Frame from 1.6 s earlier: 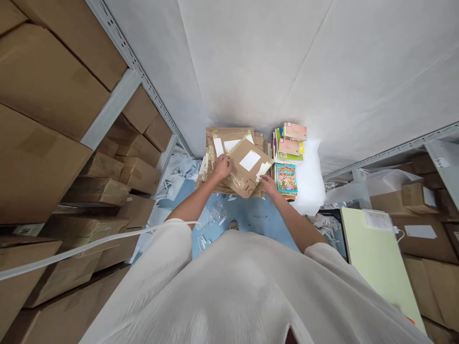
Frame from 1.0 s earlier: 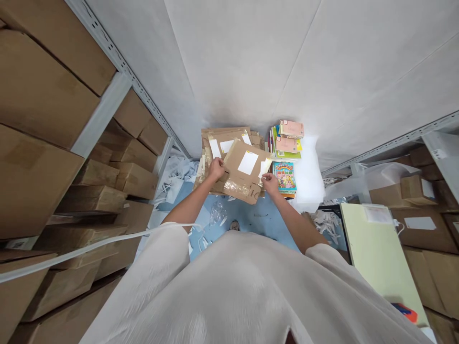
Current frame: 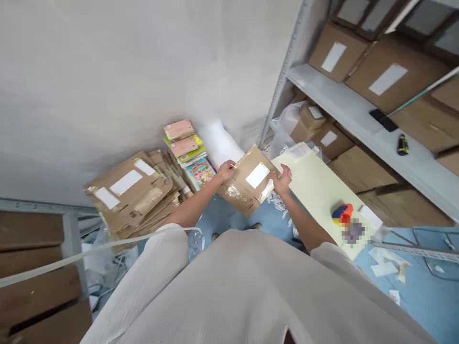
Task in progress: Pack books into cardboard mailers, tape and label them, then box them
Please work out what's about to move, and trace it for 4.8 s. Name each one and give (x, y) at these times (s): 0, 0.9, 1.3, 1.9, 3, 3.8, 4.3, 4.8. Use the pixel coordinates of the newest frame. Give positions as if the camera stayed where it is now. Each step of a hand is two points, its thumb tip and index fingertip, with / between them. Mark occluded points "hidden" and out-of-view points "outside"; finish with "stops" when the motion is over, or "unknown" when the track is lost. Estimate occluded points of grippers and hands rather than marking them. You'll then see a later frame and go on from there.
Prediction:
brown cardboard mailer with white label: (250, 180) (307, 184) (312, 175) (330, 169) (331, 166) (330, 167) (330, 166) (334, 171)
right hand: (275, 173)/(280, 165) (335, 181)/(331, 188) (339, 178)/(334, 185) (356, 180)/(350, 184) (347, 177)/(346, 178) (344, 174)/(351, 177) (345, 172)/(347, 173) (349, 178)/(350, 177)

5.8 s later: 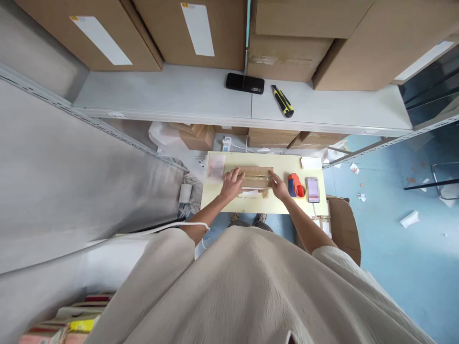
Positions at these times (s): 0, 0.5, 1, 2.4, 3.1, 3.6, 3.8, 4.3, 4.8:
orange and blue tape dispenser: (296, 185) (303, 183) (307, 184) (259, 174) (281, 177) (284, 177) (284, 177) (271, 177) (258, 178)
left hand: (241, 184)/(245, 174) (246, 185)/(249, 176) (246, 185)/(249, 176) (247, 185)/(249, 178) (250, 168)/(251, 163) (264, 168)/(263, 162) (259, 168)/(259, 161) (246, 167)/(241, 158) (231, 172)/(225, 166)
right hand: (270, 180)/(268, 171) (289, 185)/(289, 181) (288, 189)/(292, 192) (266, 174)/(271, 173) (276, 184)/(278, 176) (276, 184)/(279, 176) (276, 184)/(279, 176) (273, 184)/(274, 174) (273, 183)/(270, 173)

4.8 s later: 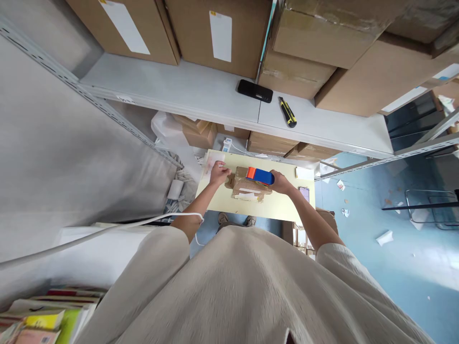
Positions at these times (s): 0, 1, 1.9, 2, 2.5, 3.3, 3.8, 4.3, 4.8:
orange and blue tape dispenser: (260, 177) (255, 176) (254, 175) (255, 176) (255, 176) (256, 176) (263, 177) (293, 185) (299, 187)
left hand: (230, 172)/(224, 166) (235, 178)/(232, 175) (233, 178)/(237, 168) (236, 179)/(239, 165) (240, 186)/(244, 169) stops
right hand: (268, 187)/(267, 177) (267, 186)/(265, 177) (265, 185)/(263, 177) (264, 185)/(264, 178) (264, 186)/(263, 178) (267, 185)/(265, 178) (273, 186)/(272, 179) (303, 194)/(300, 187) (307, 196)/(305, 189)

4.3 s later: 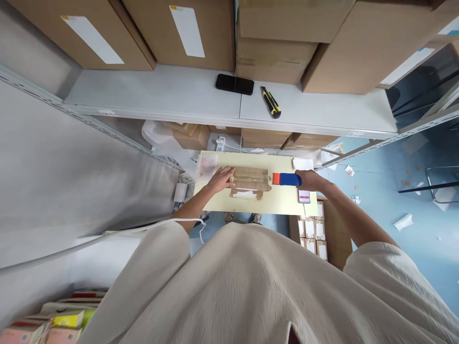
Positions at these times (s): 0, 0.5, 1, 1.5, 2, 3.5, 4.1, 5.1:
brown cardboard mailer with white label: (250, 182) (251, 181) (251, 181) (252, 181) (252, 182) (251, 181) (249, 165) (246, 175)
orange and blue tape dispenser: (287, 179) (293, 180) (290, 180) (279, 180) (278, 182) (284, 186) stops
left hand: (233, 184)/(236, 168) (233, 184)/(236, 168) (234, 184)/(236, 168) (236, 185)/(238, 169) (237, 185)/(239, 169) (239, 176)/(236, 168) (234, 172)/(234, 166) (235, 174)/(234, 169)
right hand: (298, 187)/(295, 180) (304, 189)/(302, 182) (302, 187)/(298, 180) (289, 187)/(284, 179) (283, 191)/(284, 182) (262, 178)/(269, 169) (264, 177)/(267, 171) (261, 174)/(263, 173)

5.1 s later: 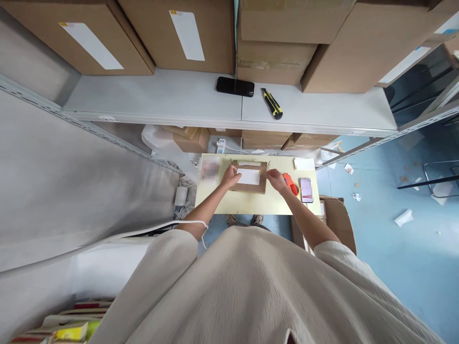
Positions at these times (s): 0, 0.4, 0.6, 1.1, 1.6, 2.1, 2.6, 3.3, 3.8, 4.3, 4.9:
left hand: (238, 176)/(236, 171) (236, 176)/(233, 171) (236, 172)/(231, 168) (231, 180)/(227, 174) (239, 163)/(244, 162) (240, 182)/(241, 172) (242, 192)/(242, 173) (220, 171)/(223, 164) (207, 175)/(198, 170) (207, 176)/(203, 174) (207, 174)/(203, 172)

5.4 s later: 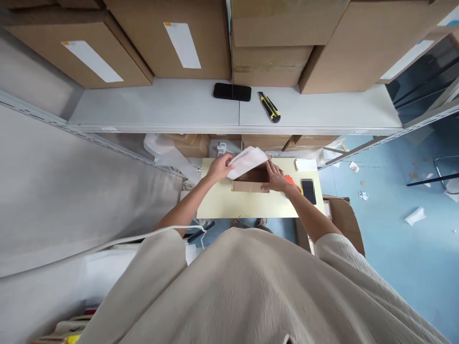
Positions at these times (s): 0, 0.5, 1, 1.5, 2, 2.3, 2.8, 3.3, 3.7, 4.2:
orange and blue tape dispenser: (290, 183) (290, 183) (290, 183) (290, 183) (290, 183) (290, 186) (290, 187) (290, 186) (290, 185) (273, 169)
pink book in white wrapping: (247, 162) (254, 177) (252, 177) hidden hidden hidden hidden hidden hidden hidden
left hand: (233, 166)/(232, 161) (244, 169)/(248, 168) (237, 191)/(231, 176) (237, 178)/(235, 166) (239, 179)/(244, 163) (240, 184)/(246, 173) (240, 184)/(245, 172) (244, 183)/(245, 173) (242, 184)/(246, 175) (239, 187)/(245, 177)
right hand: (261, 188)/(264, 160) (266, 186)/(275, 162) (277, 174)/(273, 171) (270, 176)/(268, 171) (272, 180)/(274, 175) (291, 189)/(291, 187) (294, 191)/(297, 188) (285, 193)/(288, 190) (292, 189)/(291, 189) (275, 176)/(282, 174)

